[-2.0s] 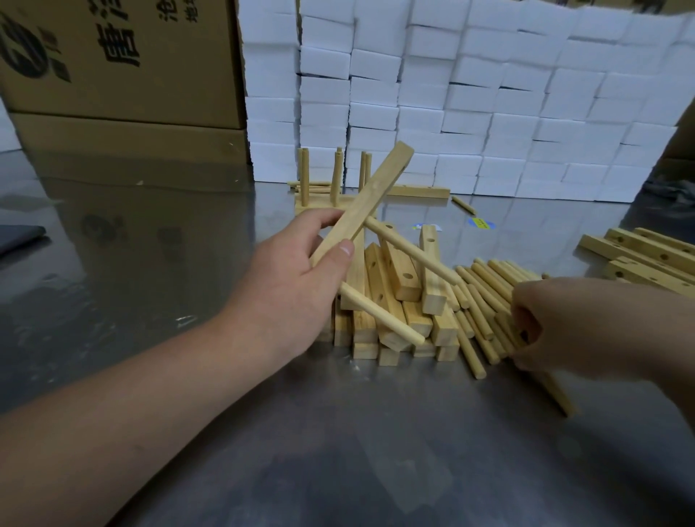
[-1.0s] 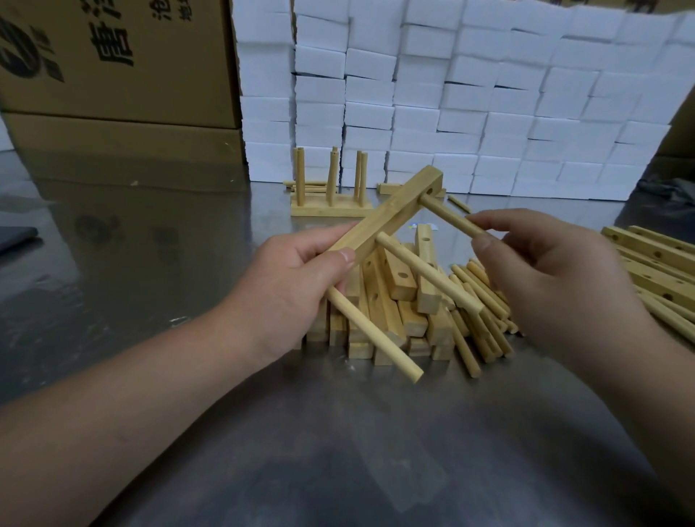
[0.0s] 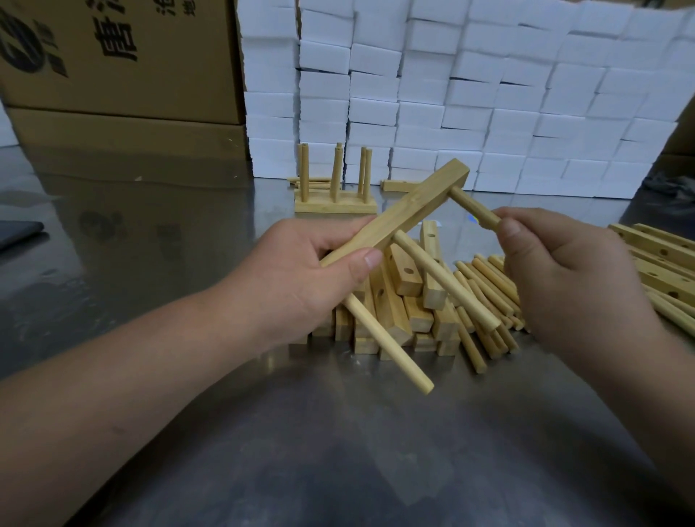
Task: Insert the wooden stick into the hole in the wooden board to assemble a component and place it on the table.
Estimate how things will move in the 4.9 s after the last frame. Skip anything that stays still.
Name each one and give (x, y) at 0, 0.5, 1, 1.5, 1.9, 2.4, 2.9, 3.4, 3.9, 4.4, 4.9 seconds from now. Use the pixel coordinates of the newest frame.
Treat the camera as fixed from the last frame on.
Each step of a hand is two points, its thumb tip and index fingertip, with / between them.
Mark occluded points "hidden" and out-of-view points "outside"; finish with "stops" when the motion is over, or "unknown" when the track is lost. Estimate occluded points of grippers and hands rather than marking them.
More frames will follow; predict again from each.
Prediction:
wooden bar with two pre-fitted dowels: (389, 225) (384, 224) (396, 265) (420, 230) (384, 193) (281, 228) (304, 236) (335, 218) (336, 211) stops
round wooden dowel: (492, 221) (495, 225) (522, 182) (524, 164) (471, 116) (320, 190) (343, 196) (371, 187) (370, 180) stops
left hand: (392, 248)/(413, 218) (370, 226)/(398, 229) (361, 240)/(394, 296) (347, 216)/(346, 207) (312, 190)/(310, 164) (241, 217)/(234, 214) (265, 232)/(254, 224) (300, 210)/(292, 216) (304, 205)/(299, 209) (297, 200)/(288, 192) (295, 214)/(299, 231)
right hand: (500, 218)/(474, 236) (538, 185)/(476, 212) (465, 277)/(443, 214) (471, 233)/(457, 226) (493, 213)/(493, 195) (500, 218)/(487, 209) (481, 232)/(468, 229) (480, 237)/(458, 244) (471, 242)/(455, 214) (465, 262)/(453, 276) (460, 280)/(445, 259)

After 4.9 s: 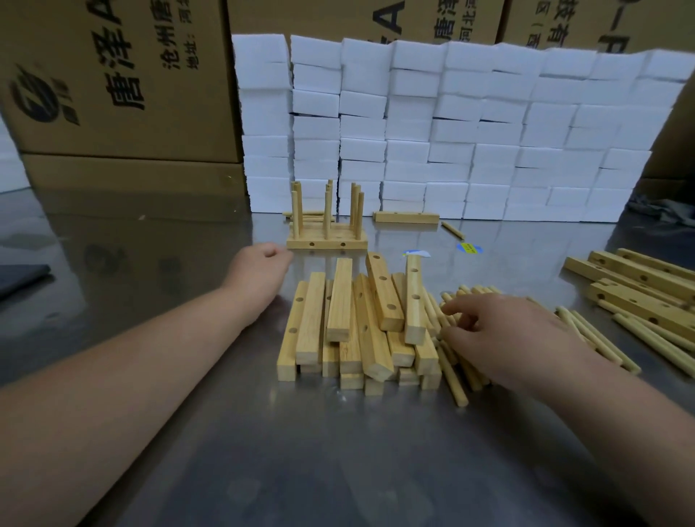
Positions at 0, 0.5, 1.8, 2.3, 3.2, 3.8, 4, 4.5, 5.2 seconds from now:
wooden bar with holes: (340, 299) (340, 299) (328, 265) (349, 294) (338, 256) (344, 267) (353, 272) (348, 299) (338, 314)
round wooden dowel: hidden hidden (435, 296) (435, 285) (438, 278) (446, 265) (453, 266) (440, 268) (438, 278)
left hand: (287, 251)/(292, 267) (335, 282)/(331, 256) (321, 278)/(307, 240) (340, 301)/(364, 251) (341, 259)/(348, 233) (350, 286)/(360, 258) (366, 285)/(380, 220) (366, 288)/(389, 224) (365, 283)/(391, 221)
right hand: (442, 313)/(429, 292) (446, 320)/(437, 303) (431, 297)/(426, 294) (431, 291)/(423, 294) (447, 287)/(426, 276) (452, 275)/(434, 248) (448, 269)/(431, 252) (442, 277)/(428, 262) (439, 286)/(411, 265)

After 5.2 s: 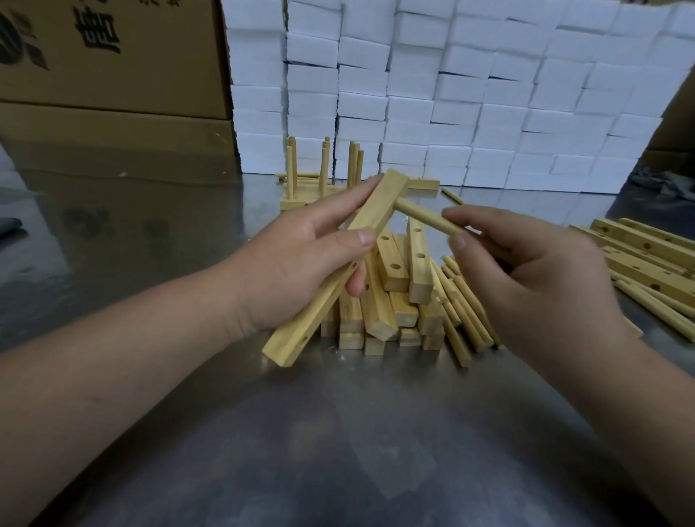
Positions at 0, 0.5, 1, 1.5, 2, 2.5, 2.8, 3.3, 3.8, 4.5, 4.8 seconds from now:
wooden bar with holes: (342, 263) (346, 263) (346, 252) (350, 178) (336, 184) (340, 183) (357, 190) (369, 190) (382, 187) (394, 170) (321, 148)
round wooden dowel: (451, 228) (453, 230) (452, 220) (456, 152) (413, 142) (417, 142) (452, 152) (471, 160) (498, 165) (524, 136) (403, 85)
round wooden dowel: hidden hidden hidden hidden hidden (434, 208) (417, 209) (432, 216) (442, 223) (454, 208) (388, 150)
left hand: (371, 232)/(402, 163) (382, 229)/(409, 159) (385, 217)/(415, 150) (344, 193)/(359, 234) (318, 201)/(338, 222) (318, 206)/(347, 215) (337, 212)/(363, 179) (345, 213)/(374, 170) (365, 206)/(396, 165) (357, 200)/(381, 207) (291, 173)/(329, 216)
right hand: (452, 237)/(421, 214) (449, 236)/(425, 218) (457, 206)/(431, 212) (528, 184)/(502, 184) (441, 270)/(426, 257) (481, 215)/(452, 191) (467, 225)/(441, 200) (460, 224)/(434, 198) (444, 230)/(424, 233) (464, 205)/(438, 216) (493, 221)/(466, 231)

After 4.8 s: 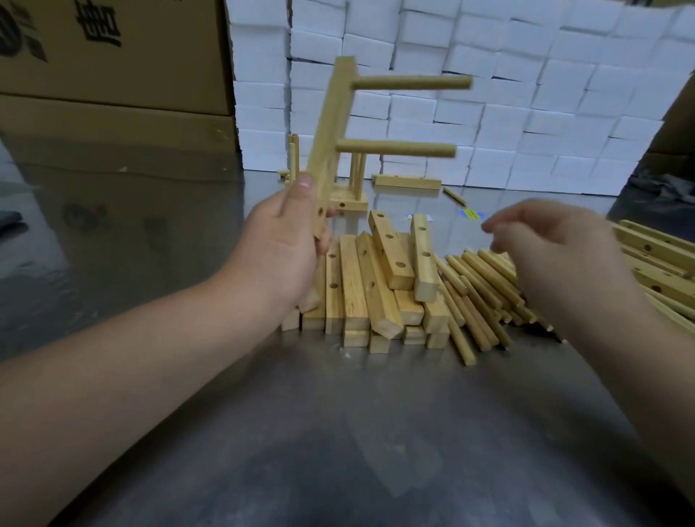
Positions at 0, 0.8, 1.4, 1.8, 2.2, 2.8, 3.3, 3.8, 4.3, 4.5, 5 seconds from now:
wooden bar with holes: (329, 145) (333, 160) (335, 156) (340, 155) (358, 156) (364, 160) (374, 158) (385, 155) (345, 140) (352, 156) (409, 215)
round wooden dowel: (413, 83) (404, 106) (407, 93) (416, 95) (448, 96) (456, 104) (483, 103) (502, 102) (444, 94) (437, 64) (534, 129)
round wooden dowel: (396, 148) (398, 159) (401, 149) (408, 154) (431, 165) (437, 173) (454, 180) (465, 185) (418, 149) (391, 95) (420, 145)
round wooden dowel: hidden hidden (409, 225) (398, 232) (410, 241) (410, 248) (416, 256) (423, 265) (396, 216) (341, 129) (314, 155)
left hand: (298, 170)/(335, 213) (311, 183)/(344, 225) (315, 182)/(356, 215) (317, 183)/(360, 217) (340, 180)/(378, 214) (341, 190)/(374, 225) (354, 192)/(371, 236) (367, 192)/(376, 236) (315, 162)/(338, 183) (310, 166)/(342, 188) (345, 190)/(365, 232)
right hand: (499, 220)/(472, 230) (432, 279)/(423, 279) (468, 227)/(435, 202) (452, 238)/(418, 222) (438, 246)/(406, 231) (428, 255)/(399, 237) (425, 258)/(406, 249) (422, 257)/(411, 296) (480, 236)/(439, 228) (502, 218)/(475, 225) (460, 224)/(464, 201)

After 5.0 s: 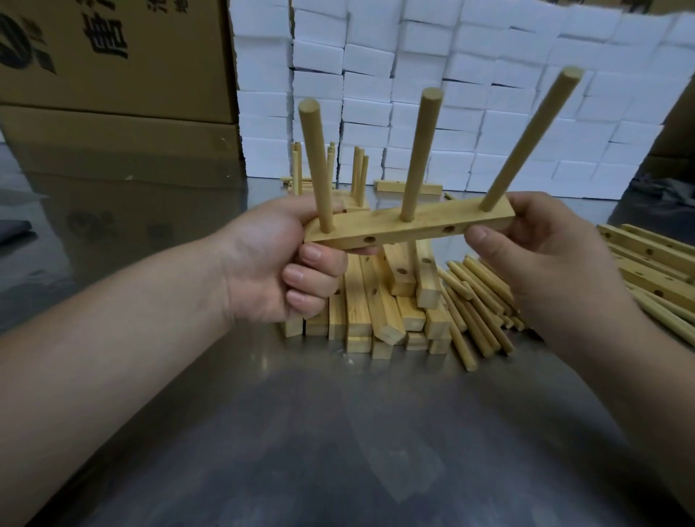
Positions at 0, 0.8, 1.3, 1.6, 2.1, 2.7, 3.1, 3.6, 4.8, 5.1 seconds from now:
wooden bar with holes: (409, 224) (404, 206) (265, 217) (278, 230) (320, 213) (334, 206) stops
round wooden dowel: (531, 139) (506, 137) (305, 172) (320, 190) (355, 183) (366, 178) (365, 176) stops
round wooden dowel: (420, 155) (415, 138) (262, 177) (279, 193) (319, 183) (332, 178) stops
round wooden dowel: (317, 166) (332, 132) (216, 182) (234, 193) (282, 183) (301, 177) stops
wooden bar with holes: (280, 292) (280, 292) (280, 292) (280, 292) (280, 292) (280, 292) (280, 292) (280, 292) (301, 266) (299, 251)
plain-faced wooden bar: hidden (299, 281) (299, 281) (299, 281) (299, 281) (299, 281) (299, 281) (299, 281) (320, 272) (323, 279)
left hand: (347, 199)/(367, 241) (333, 202)/(335, 171) (231, 220)/(221, 217) (236, 229)/(228, 219) (277, 213)/(272, 208) (295, 207)/(290, 206) (296, 204)/(291, 202) (235, 201)/(243, 215) (325, 261)/(303, 232) (312, 245)/(309, 214)
right hand: (460, 231)/(464, 209) (486, 217)/(480, 204) (496, 221)/(480, 208) (484, 227)/(469, 230) (483, 224)/(464, 241) (488, 228)/(463, 240) (484, 229)/(461, 243) (472, 273)/(449, 254) (505, 279)/(484, 260) (494, 237)/(486, 240)

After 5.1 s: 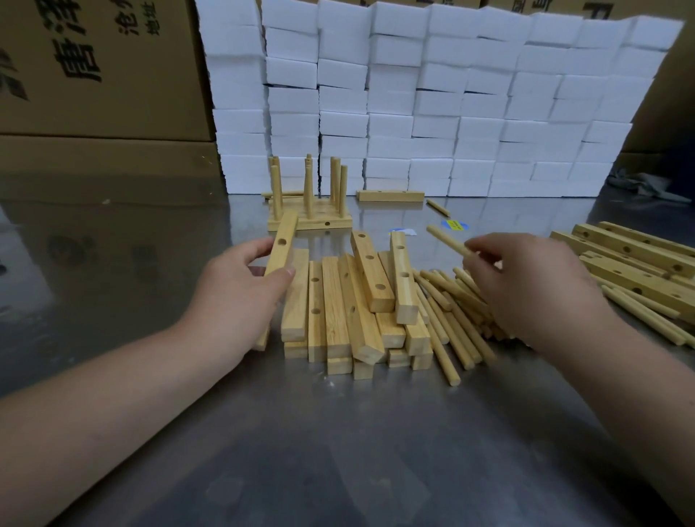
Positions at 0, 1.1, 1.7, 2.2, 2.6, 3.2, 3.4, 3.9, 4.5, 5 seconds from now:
wooden bar with holes: (275, 272) (313, 257) (317, 255) (324, 254) (330, 257) (326, 249) (346, 220) (301, 210) (299, 213) (321, 219)
round wooden dowel: (465, 251) (412, 230) (421, 232) (428, 224) (435, 231) (433, 228) (463, 210) (385, 145) (378, 155) (412, 166)
round wooden dowel: hidden hidden hidden hidden hidden hidden hidden hidden (484, 230) (384, 243)
left hand: (290, 264)/(286, 233) (320, 260)/(337, 215) (328, 272)/(349, 213) (328, 261)/(354, 200) (332, 269)/(359, 204) (326, 257)/(360, 198) (320, 256)/(338, 197) (279, 218)/(312, 254) (276, 221)/(312, 237) (304, 234)/(329, 197)
right hand: (470, 246)/(464, 249) (430, 251)/(410, 218) (442, 249)/(417, 224) (448, 242)/(419, 218) (447, 244)/(426, 241) (456, 223)/(420, 248) (477, 206)/(438, 220) (462, 268)/(449, 271) (506, 225)/(487, 236) (427, 261)/(390, 248)

